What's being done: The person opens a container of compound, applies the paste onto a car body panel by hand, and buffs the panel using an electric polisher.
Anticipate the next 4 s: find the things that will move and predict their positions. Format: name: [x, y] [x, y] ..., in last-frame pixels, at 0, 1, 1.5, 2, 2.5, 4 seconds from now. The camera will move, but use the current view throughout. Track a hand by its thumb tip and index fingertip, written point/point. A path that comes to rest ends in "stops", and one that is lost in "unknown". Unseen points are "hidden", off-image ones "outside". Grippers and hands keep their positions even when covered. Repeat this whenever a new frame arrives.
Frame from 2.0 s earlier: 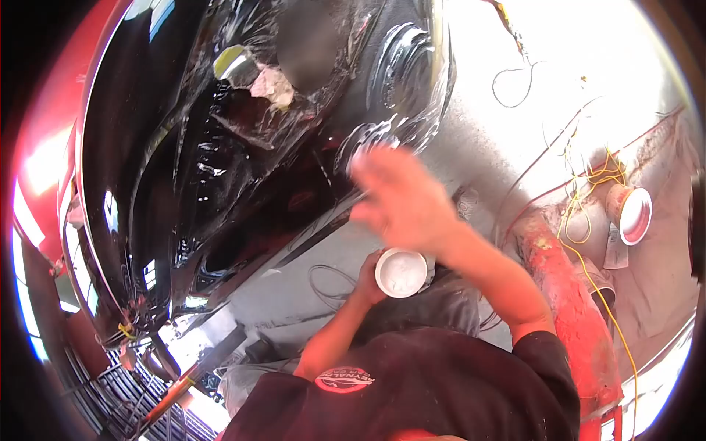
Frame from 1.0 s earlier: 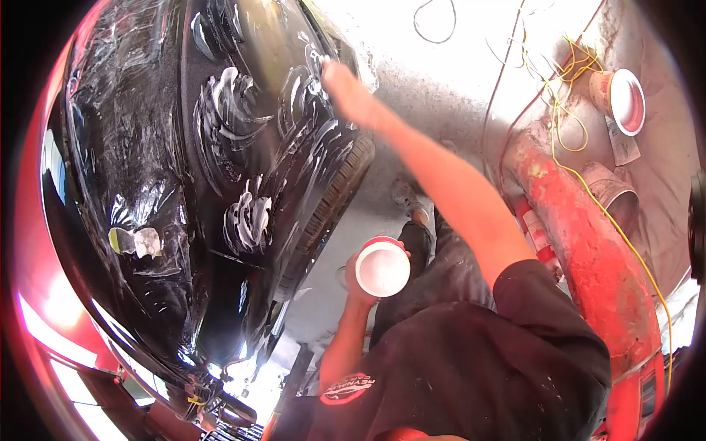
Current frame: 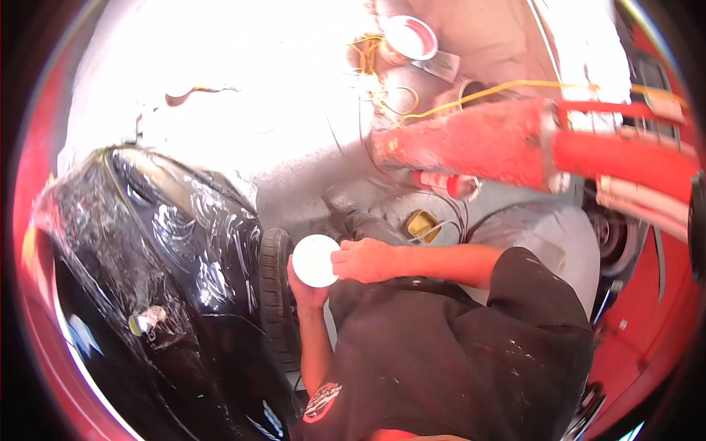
red tub of white compound: [317, 260] [262, 157] [192, 67] [134, 79] [107, 113] [105, 121]
left hand: [290, 257]/[310, 241] [236, 194]/[268, 180] [187, 148]/[203, 138] [161, 135]/[171, 130] [195, 109]/[205, 124] [165, 97]/[170, 100]
right hand: [344, 278]/[345, 272] [283, 163]/[283, 154] [195, 65]/[195, 61] [129, 76]/[130, 70] [105, 112]/[104, 110] [141, 80]/[143, 78]

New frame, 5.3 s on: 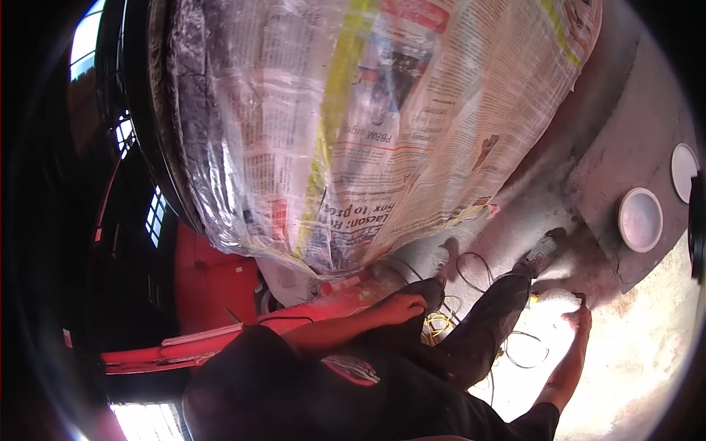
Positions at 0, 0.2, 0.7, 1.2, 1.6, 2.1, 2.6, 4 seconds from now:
yellow electric polisher with wool pad: [554, 305] [546, 318] [517, 362] [410, 379] [357, 329] hidden hidden [234, 247]
left hand: [421, 310]/[424, 305] [401, 308]/[403, 304] [375, 310]/[377, 309] [365, 332]/[370, 325] [309, 257]/[313, 252] [310, 253]/[317, 252] [262, 184]/[265, 183] [240, 229]/[236, 223]
right hand: [565, 318]/[577, 311] [552, 336]/[562, 327] [504, 373]/[521, 371] [425, 394]/[441, 393] [365, 323]/[377, 317] [325, 282]/[333, 277] [298, 268]/[305, 269] [212, 247]/[217, 249]

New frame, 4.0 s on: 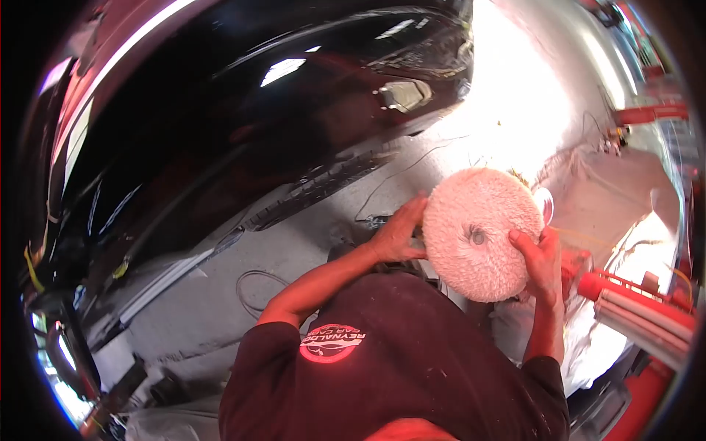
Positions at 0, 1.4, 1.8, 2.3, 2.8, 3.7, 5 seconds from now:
yellow electric polisher with wool pad: [482, 235] [595, 226] [641, 217] [571, 159] [433, 220] [364, 229] [401, 198]
left hand: [428, 253]/[428, 201] [565, 269]/[583, 233] [587, 264]/[595, 240] [614, 274]/[613, 265] [448, 239]/[437, 230] [336, 259]/[319, 248] [380, 220]/[367, 202]
right hand: [513, 234]/[511, 220] [514, 260]/[523, 234] [547, 242]/[566, 216] [494, 247]/[517, 222] [428, 298]/[443, 259] [395, 298]/[414, 260] [422, 275]/[441, 236]

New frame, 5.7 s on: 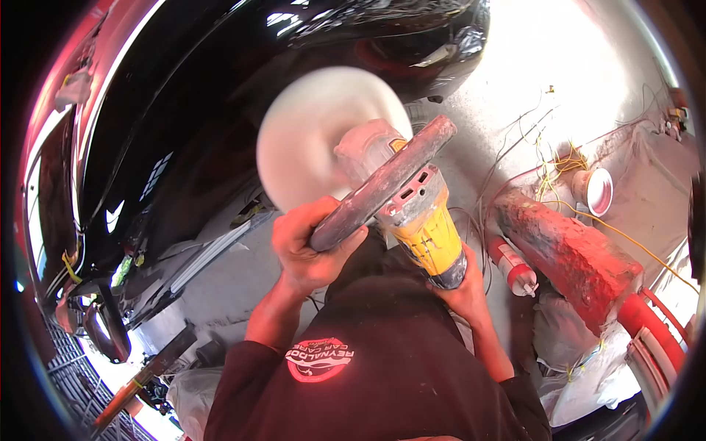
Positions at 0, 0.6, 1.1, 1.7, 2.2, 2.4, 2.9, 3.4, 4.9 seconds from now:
yellow electric polisher with wool pad: [403, 193] [522, 130] [467, 148] [332, 216] [350, 206] [330, 217] [384, 175] [373, 185] [466, 42]
left hand: [362, 227]/[346, 215] [534, 120]/[526, 106] [449, 152]/[437, 132] [270, 262]/[248, 250] [287, 255]/[263, 245] [275, 273]/[247, 259] [329, 211]/[304, 196] [315, 224]/[289, 212] [435, 37]/[395, 8]
right hand: [428, 283]/[457, 235] [508, 229]/[527, 198] [477, 257]/[501, 216] [394, 295]/[420, 245] [408, 290]/[433, 238] [400, 294]/[420, 239] [416, 277]/[448, 227] [411, 278]/[438, 227] [521, 224]/[543, 153]

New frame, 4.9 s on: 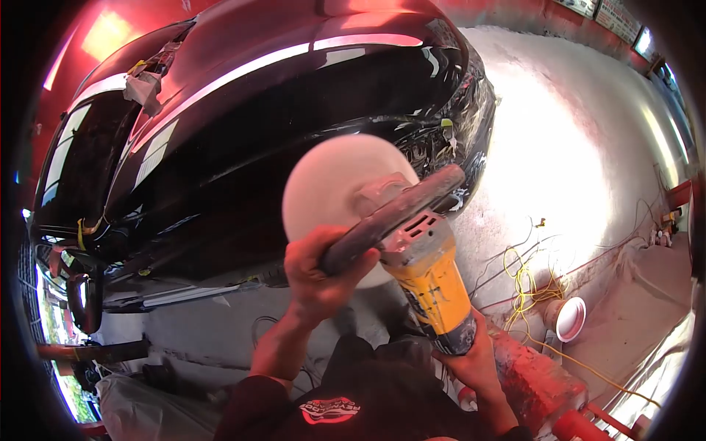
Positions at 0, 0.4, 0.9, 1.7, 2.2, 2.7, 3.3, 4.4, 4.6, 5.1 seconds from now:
yellow electric polisher with wool pad: [413, 237] [471, 201] [469, 204] [445, 193] [406, 190] [454, 183] [282, 241] [236, 277] [251, 279] [407, 243]
left hand: [374, 256]/[359, 237] [463, 203]/[454, 190] [467, 206]/[453, 193] [417, 205]/[400, 188] [351, 210]/[332, 202] [431, 173]/[418, 156] [197, 270]/[190, 265] [176, 311]/[177, 297] [191, 315]/[188, 303] [362, 260]/[350, 239]
right hand: [433, 352]/[465, 305] [482, 330]/[501, 287] [492, 326]/[504, 279] [486, 323]/[502, 270] [480, 324]/[497, 260] [497, 325]/[515, 275] [386, 352]/[404, 280] [343, 360]/[349, 304] [345, 359]/[358, 307] [427, 351]/[457, 313]

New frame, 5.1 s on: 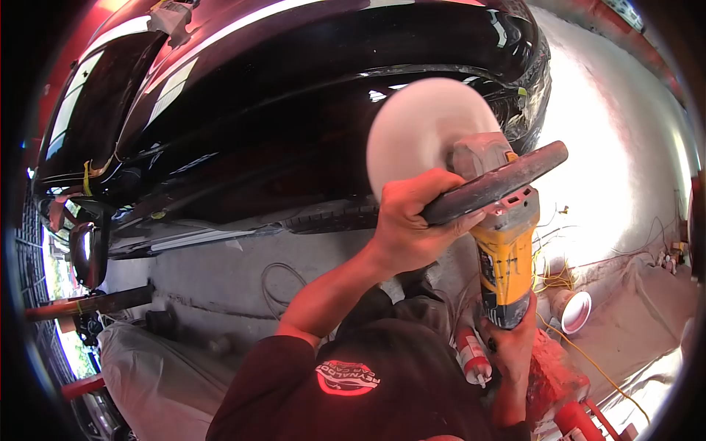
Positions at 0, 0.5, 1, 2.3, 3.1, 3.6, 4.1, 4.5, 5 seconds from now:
yellow electric polisher with wool pad: [499, 206] [364, 240] [519, 196] [233, 248] [273, 264] [330, 248] [471, 197] [336, 179] [171, 218]
left hand: [475, 218]/[468, 192] [302, 298]/[280, 262] [507, 205]/[500, 182] [174, 285]/[168, 270] [213, 303]/[199, 280] [262, 283]/[240, 260] [431, 198]/[418, 177] [240, 216]/[229, 195] [133, 262]/[126, 254]
right hand: [484, 321]/[516, 285] [434, 326]/[452, 276] [506, 312]/[536, 272] [317, 339]/[341, 288] [342, 336]/[359, 291] [373, 341]/[412, 298] [476, 334]/[510, 296] [439, 357]/[477, 296] [294, 345]/[293, 267]

